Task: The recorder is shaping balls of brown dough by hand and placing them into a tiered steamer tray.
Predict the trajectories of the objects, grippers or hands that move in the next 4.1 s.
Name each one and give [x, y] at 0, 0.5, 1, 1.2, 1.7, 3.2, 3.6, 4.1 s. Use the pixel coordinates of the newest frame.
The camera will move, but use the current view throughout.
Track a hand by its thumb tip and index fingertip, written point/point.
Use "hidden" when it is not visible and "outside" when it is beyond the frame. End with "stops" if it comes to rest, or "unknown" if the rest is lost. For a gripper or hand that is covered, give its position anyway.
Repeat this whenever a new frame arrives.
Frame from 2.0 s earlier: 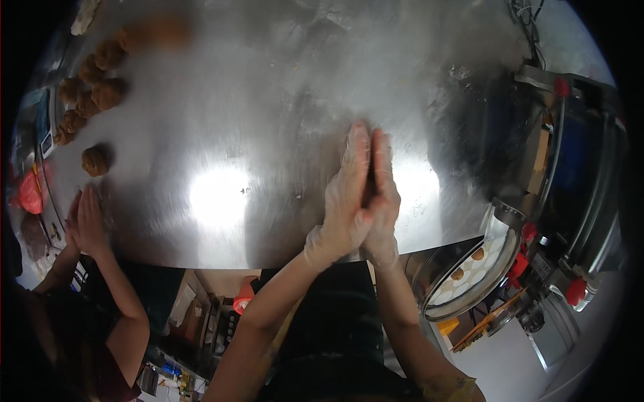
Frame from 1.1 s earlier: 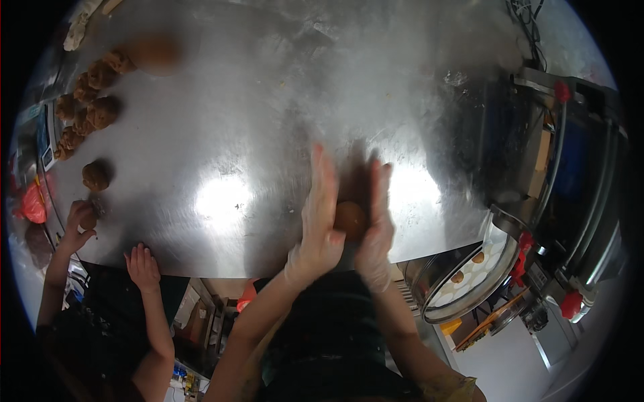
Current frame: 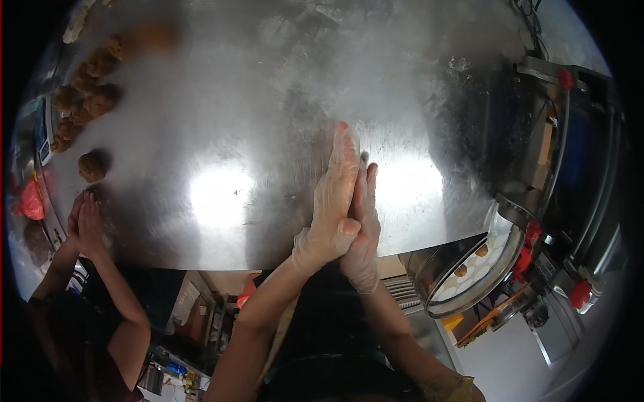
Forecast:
brown dough ball: [354, 219] [350, 223] [351, 209] [354, 224] hidden hidden [458, 276] [434, 252]
left hand: [348, 238]/[336, 143] [355, 266]/[336, 173] [346, 241]/[337, 151] [345, 261]/[336, 174] [351, 247]/[339, 149] [302, 175]/[305, 153] [283, 163]/[289, 139] [265, 157]/[275, 136]
right hand: [367, 236]/[363, 164] [376, 237]/[376, 150] [370, 244]/[369, 174] [377, 234]/[374, 157] [375, 241]/[375, 171] [352, 219]/[350, 199] [444, 280]/[467, 270] [425, 255]/[441, 250]

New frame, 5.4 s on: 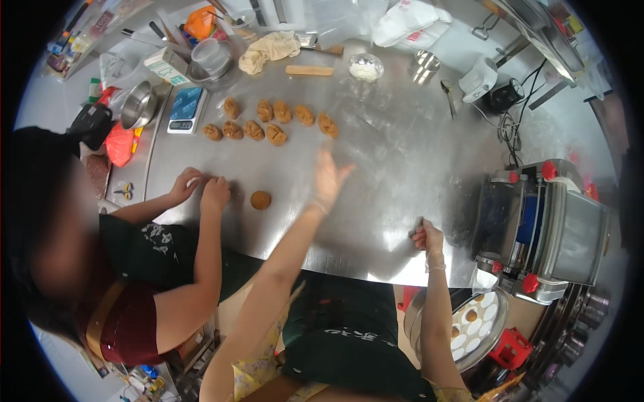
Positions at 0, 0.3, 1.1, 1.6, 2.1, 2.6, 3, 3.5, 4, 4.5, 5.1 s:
brown dough ball: [328, 126] [328, 127] [391, 230] [384, 225] [384, 229] [392, 229] [399, 229] [395, 229] stops
left hand: [353, 169]/[335, 144] [339, 141]/[320, 112] [371, 235]/[364, 214] [360, 229]/[360, 214] [361, 223]/[361, 214] [391, 240]/[394, 231] [393, 231]/[397, 221] [382, 245]/[390, 229] [394, 245]/[393, 233] [392, 239]/[390, 227] [395, 237]/[394, 228]
right hand: [424, 219]/[418, 231] [425, 222]/[418, 235] [396, 210]/[400, 205] [384, 207]/[388, 203] [386, 200]/[391, 206] [394, 208]/[397, 212] [410, 207]/[408, 210] [400, 215]/[403, 210] [408, 218]/[405, 222] [385, 198]/[390, 211] [396, 201]/[400, 213]

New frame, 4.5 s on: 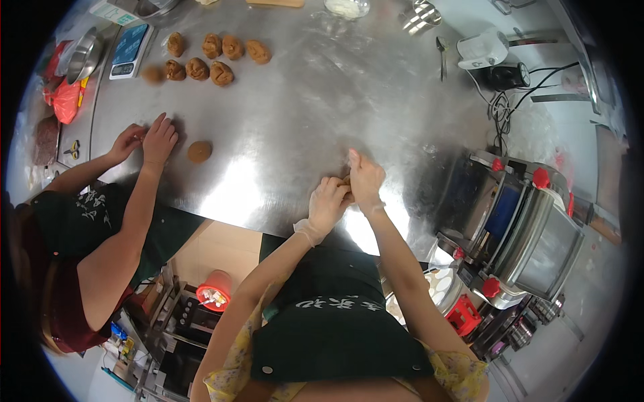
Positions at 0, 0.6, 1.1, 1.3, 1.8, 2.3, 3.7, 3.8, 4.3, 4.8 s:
brown dough ball: [347, 186] [351, 188] [360, 189] [361, 186] [364, 193] [360, 199] [354, 200] [353, 200] [339, 196] [351, 190]
left hand: [349, 200]/[349, 188] [353, 198]/[353, 189] [357, 197]/[358, 190] [355, 196]/[358, 189] [358, 195]/[361, 188] [352, 201]/[358, 193] [338, 205]/[355, 189] [337, 212]/[351, 195] [344, 205]/[341, 195] [352, 201]/[354, 186]
right hand: [347, 155]/[351, 169] [359, 159]/[362, 173] [374, 165]/[374, 178] [371, 167]/[374, 176] [375, 175]/[376, 177] [382, 183]/[385, 181] [371, 188]/[374, 184] [374, 195]/[373, 191] [349, 166]/[354, 170] [355, 160]/[361, 175]

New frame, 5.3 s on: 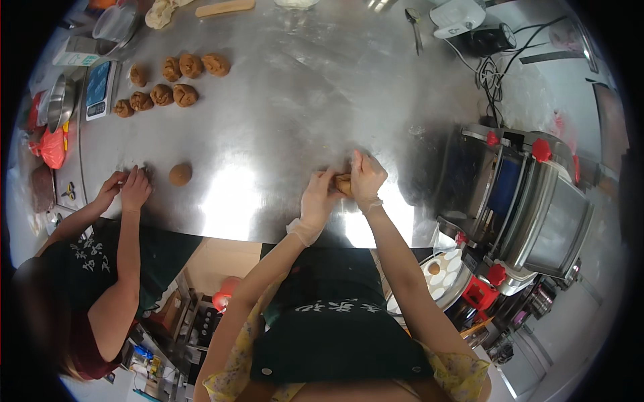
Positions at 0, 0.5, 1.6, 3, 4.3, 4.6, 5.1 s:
brown dough ball: [344, 184] [350, 187] [350, 200] [327, 193] hidden [348, 202] [370, 215]
left hand: [342, 194]/[340, 179] [346, 196]/[350, 180] [346, 215]/[354, 190] [324, 205]/[332, 184] [330, 225]/[334, 206] [357, 204]/[346, 181] [376, 216]/[378, 192]
right hand: [354, 153]/[357, 165] [365, 163]/[362, 173] [372, 181]/[370, 187] [342, 169]/[343, 177] [359, 206]/[352, 203] [365, 197]/[352, 179] [402, 200]/[368, 181]

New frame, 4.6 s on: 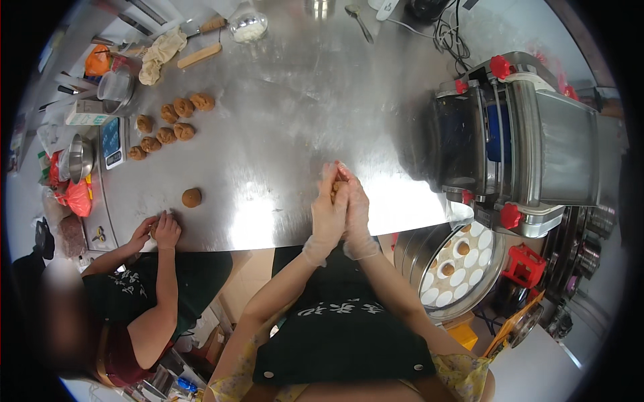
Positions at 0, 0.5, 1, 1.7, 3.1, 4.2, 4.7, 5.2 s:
brown dough ball: [338, 188] [356, 191] [363, 184] [369, 185] [369, 183] [341, 190] [320, 166] [301, 145]
left hand: [346, 187]/[331, 169] [363, 191]/[355, 166] [373, 178]/[359, 155] [373, 175]/[371, 157] [368, 170]/[360, 143] [333, 178]/[326, 154] [267, 179]/[260, 160] [295, 169]/[291, 143]
right hand: [352, 179]/[339, 167] [380, 167]/[346, 160] [381, 160]/[348, 152] [385, 155]/[344, 157] [379, 153]/[349, 147] [345, 165]/[321, 170] [303, 143]/[311, 118] [320, 141]/[330, 120]

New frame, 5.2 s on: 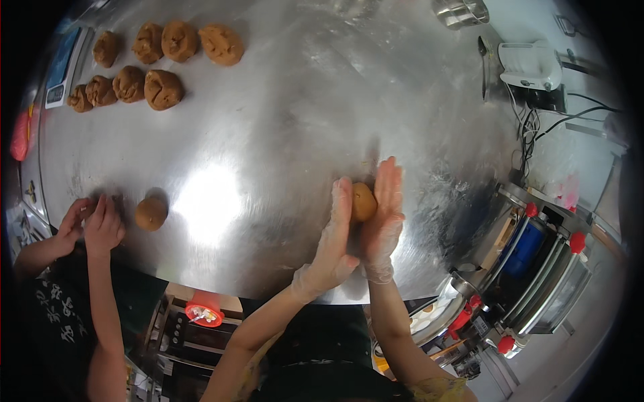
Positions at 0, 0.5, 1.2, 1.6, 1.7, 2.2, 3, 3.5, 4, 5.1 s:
brown dough ball: [362, 202] [362, 207] [355, 225] [349, 232] [347, 239] [347, 244] [340, 255] [339, 257] [339, 259] [338, 264]
left hand: [357, 257]/[338, 179] [376, 230]/[349, 159] [362, 252]/[337, 173] [351, 267]/[332, 190] [346, 265]/[320, 188] [348, 267]/[334, 191] [336, 277]/[323, 209] [343, 265]/[332, 194] [337, 287]/[327, 220] [333, 284]/[326, 227]
right hand: [403, 225]/[403, 173] [400, 228]/[390, 175] [365, 249]/[364, 185] [362, 246]/[358, 184] [367, 248]/[367, 188] unknown

